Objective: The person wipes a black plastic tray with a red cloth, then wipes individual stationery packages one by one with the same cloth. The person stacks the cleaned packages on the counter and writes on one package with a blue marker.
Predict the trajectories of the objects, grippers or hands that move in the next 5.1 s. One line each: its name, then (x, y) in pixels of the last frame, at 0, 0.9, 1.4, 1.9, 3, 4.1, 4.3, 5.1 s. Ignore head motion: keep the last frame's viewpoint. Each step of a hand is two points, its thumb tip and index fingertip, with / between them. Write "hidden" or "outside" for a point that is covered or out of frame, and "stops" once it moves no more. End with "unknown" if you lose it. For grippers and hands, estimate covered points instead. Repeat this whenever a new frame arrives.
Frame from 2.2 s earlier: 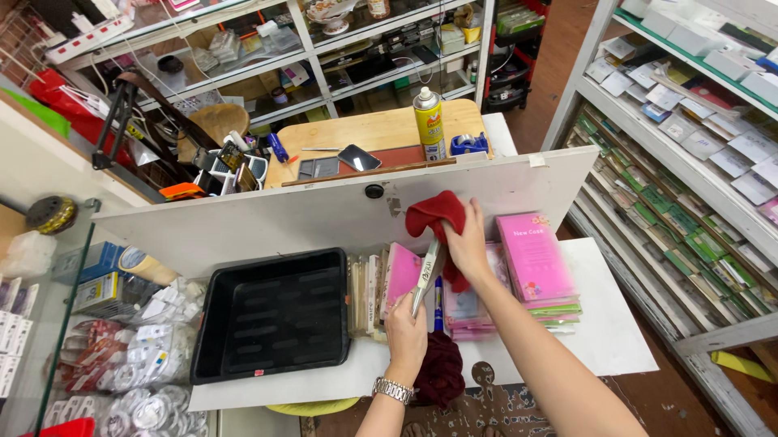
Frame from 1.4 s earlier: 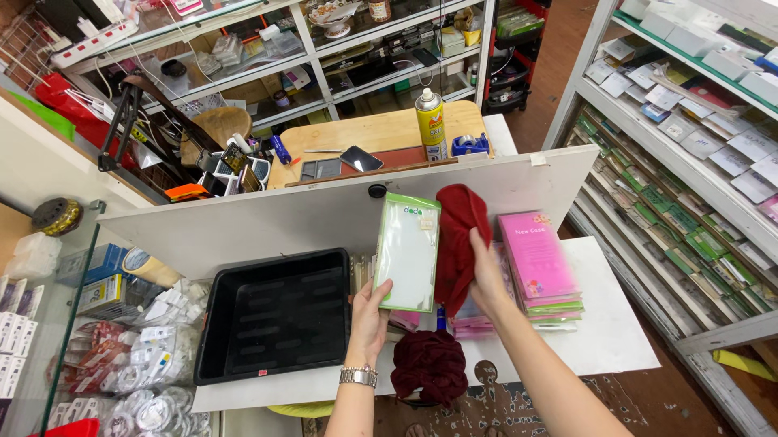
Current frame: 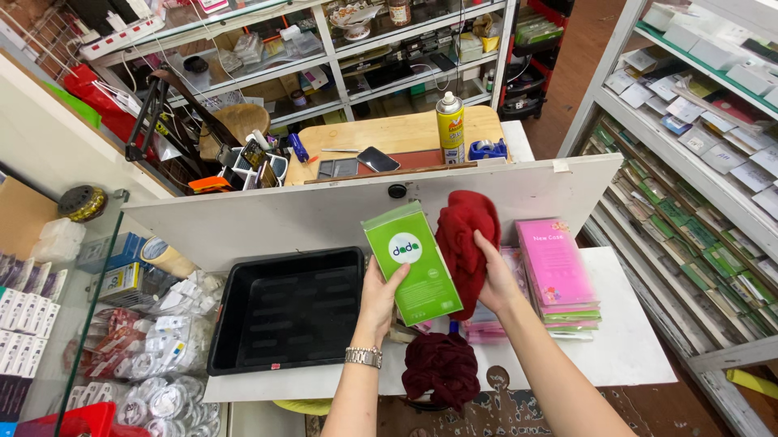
red cloth: (466, 243) (419, 279) (450, 268) (462, 260) (455, 243) (498, 276) (525, 265) (478, 263)
green and white package: (411, 263) (386, 264) (373, 268) (383, 279) (431, 264) (435, 276) (434, 273) (427, 281)
left hand: (408, 265)/(398, 247) (380, 247)/(390, 236) (372, 244)/(404, 232) (377, 248)/(428, 244) (405, 277)/(408, 257) (444, 272)/(438, 267) (442, 271)/(422, 246) (500, 312)/(472, 279)
right hand: (477, 234)/(453, 230) (410, 296)/(409, 274) (457, 253)/(446, 250) (468, 246)/(461, 239) (444, 279)/(456, 252) (500, 258)/(498, 262) (531, 248)/(529, 249) (483, 271)/(490, 242)

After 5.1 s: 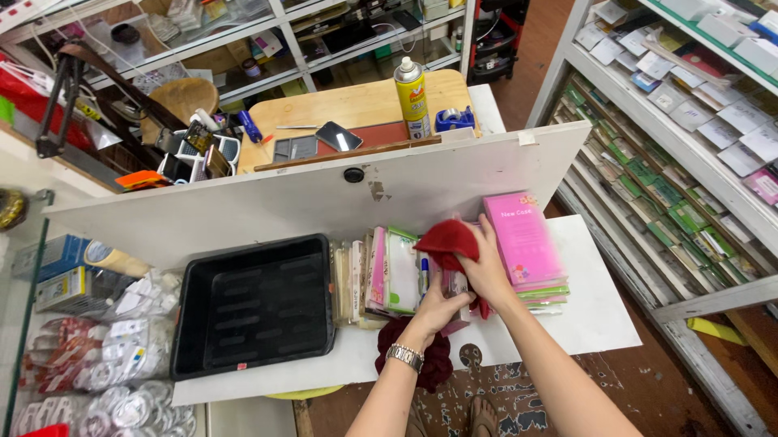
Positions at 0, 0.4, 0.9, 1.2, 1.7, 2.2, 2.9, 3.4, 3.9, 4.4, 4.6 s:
red cloth: (449, 245) (454, 236) (437, 246) (420, 253) (442, 250) (457, 289) (424, 250) (416, 257) (455, 246) (507, 222) (508, 228)
green and white package: (402, 272) (402, 272) (402, 272) (402, 272) (402, 272) (402, 272) (402, 272) (387, 254) (397, 260) stops
pink package with blue insert: (452, 285) (431, 264) (427, 289) (412, 286) (429, 304) (421, 300) (408, 260) (395, 252) (405, 260) (424, 272) (424, 272)
left hand: (473, 296)/(445, 261) (460, 294)/(397, 247) (399, 243)/(399, 241) (383, 241)/(383, 240) (413, 244)/(418, 244) (402, 250)/(394, 240) (394, 272)/(378, 263) (404, 287)/(387, 259) (415, 254)/(400, 242) (448, 253)/(450, 253) (468, 267)/(442, 265)
right hand: (455, 254)/(461, 223) (443, 256)/(463, 224) (445, 271)/(453, 237) (429, 269)/(435, 230) (440, 258)/(444, 231) (437, 291)/(448, 253) (406, 270)/(437, 244) (401, 271)/(430, 250) (448, 241)/(458, 231) (512, 209)/(521, 193) (513, 215)/(523, 197)

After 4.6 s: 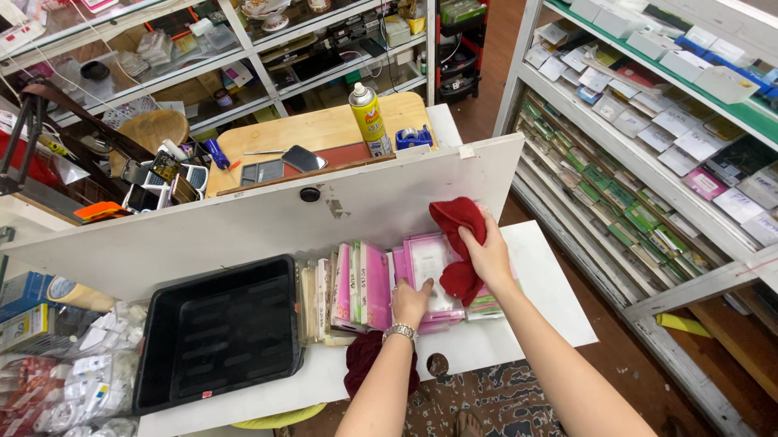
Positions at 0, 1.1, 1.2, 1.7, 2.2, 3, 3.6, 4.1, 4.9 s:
red cloth: (459, 240) (420, 225) (446, 214) (403, 245) (355, 259) (398, 257) (376, 252) (382, 263) (402, 261)
pink package with white insert: (433, 274) (394, 264) (381, 256) (366, 257) (354, 280) (384, 257) (376, 284) (373, 263) (371, 259)
left hand: (431, 281)/(407, 281) (378, 287)/(379, 274) (361, 287)/(362, 280) (349, 281)/(343, 269) (337, 260)/(357, 251) (390, 274)/(380, 250) (381, 301)/(373, 257) (355, 257)/(371, 253) (363, 250)/(354, 244)
right hand: (462, 228)/(472, 210) (421, 227)/(432, 203) (445, 207)/(457, 198) (391, 243)/(406, 227) (355, 279)/(367, 245) (392, 262)/(411, 225) (376, 241)/(394, 213) (390, 242)/(376, 237) (385, 276)/(399, 246)

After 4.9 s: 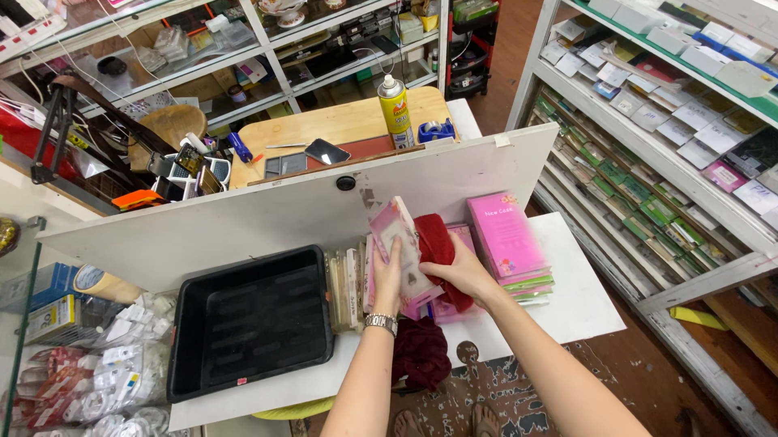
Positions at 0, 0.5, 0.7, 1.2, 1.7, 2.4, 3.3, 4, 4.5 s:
red cloth: (439, 252) (431, 268) (481, 243) (493, 248) (440, 255) (448, 213) (386, 260) (430, 268) (401, 279)
pink package with white insert: (402, 252) (370, 272) (379, 280) stops
pink New Case package: (459, 261) (459, 261) (459, 261) (460, 260) (425, 254) (394, 268) (387, 277) (380, 264) (367, 267)
left hand: (396, 243)/(383, 238) (384, 264)/(383, 263) (436, 264)/(431, 262) (465, 287)/(429, 274) (416, 274)/(417, 265) (386, 281)/(388, 265) (391, 289)/(338, 260) (350, 283)/(341, 267) (368, 247)/(345, 240)
right hand: (424, 267)/(434, 239) (422, 255)/(438, 248) (473, 225)/(482, 217) (490, 231)/(489, 223) (432, 258)/(450, 231) (441, 215)/(456, 199) (392, 263)/(396, 230) (436, 251)/(434, 242) (388, 294)/(391, 243)

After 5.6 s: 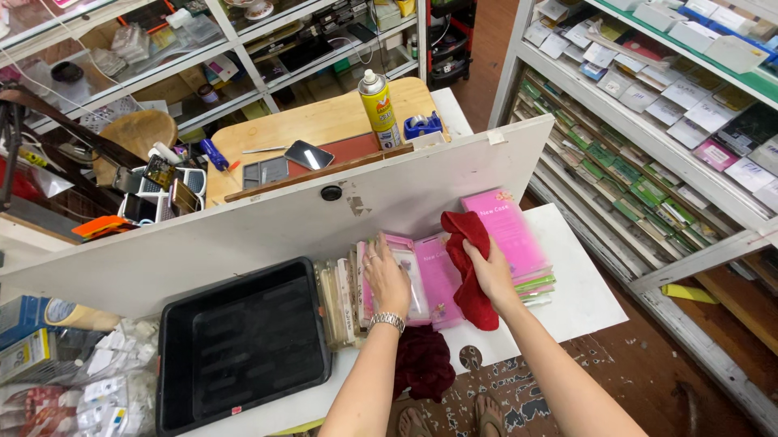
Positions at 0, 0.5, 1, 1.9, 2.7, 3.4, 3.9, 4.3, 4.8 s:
red cloth: (468, 263) (485, 254) (472, 253) (416, 265) (453, 270) (449, 288) (495, 245) (504, 244) (426, 248)
pink New Case package: (439, 279) (441, 268) (427, 251) (395, 271) (391, 258) (406, 267) (417, 273) stops
pink New Case package: hidden hidden (466, 276) (466, 276) (466, 276) (466, 276) (463, 267) (461, 257) (465, 249)
left hand: (398, 268)/(379, 239) (470, 293)/(438, 251) (432, 285)/(428, 273) (379, 258)/(386, 246) (379, 247)/(365, 246) (411, 268)/(390, 250) (485, 315)/(456, 281) (460, 299)/(454, 266) (427, 274)/(426, 272)
right hand: (467, 242)/(469, 233) (485, 230)/(480, 226) (459, 249)/(465, 227) (405, 261)/(403, 236) (434, 278)/(441, 241) (427, 277)/(442, 252) (486, 227)/(490, 209) (505, 224)/(502, 207) (434, 251)/(437, 224)

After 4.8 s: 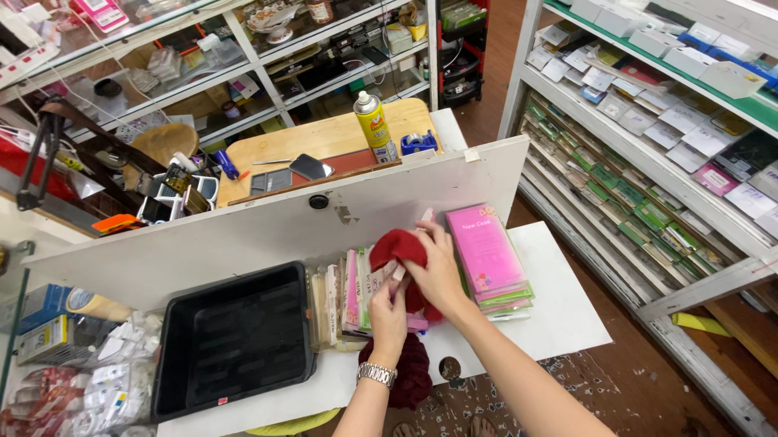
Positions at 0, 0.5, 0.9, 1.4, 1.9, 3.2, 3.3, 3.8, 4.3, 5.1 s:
red cloth: (400, 257) (385, 253) (410, 232) (411, 277) (425, 291) (435, 295) (431, 293) (410, 269) (359, 299) (357, 292)
pink New Case package: (407, 255) (364, 277) (371, 272) (358, 264) (305, 255) (382, 288) (383, 290) (377, 277) hidden hidden
pale pink package: hidden hidden hidden hidden hidden (425, 255) (422, 253) (416, 249) (378, 272) (386, 286)
left hand: (401, 283)/(401, 281) (376, 289)/(377, 294) (376, 300)/(375, 287) (373, 297)/(362, 265) (317, 254)/(316, 253) (388, 292)/(391, 295) (390, 292)/(392, 295) (402, 264)/(393, 257) (375, 268)/(392, 262) (369, 288)/(384, 288)
right hand: (407, 261)/(411, 235) (378, 256)/(382, 232) (412, 230)/(420, 209) (406, 247)/(398, 244) (415, 282)/(428, 259) (424, 292)/(445, 266) (423, 290)/(439, 264) (419, 291)/(427, 258) (368, 312)/(368, 271) (366, 300)/(368, 275)

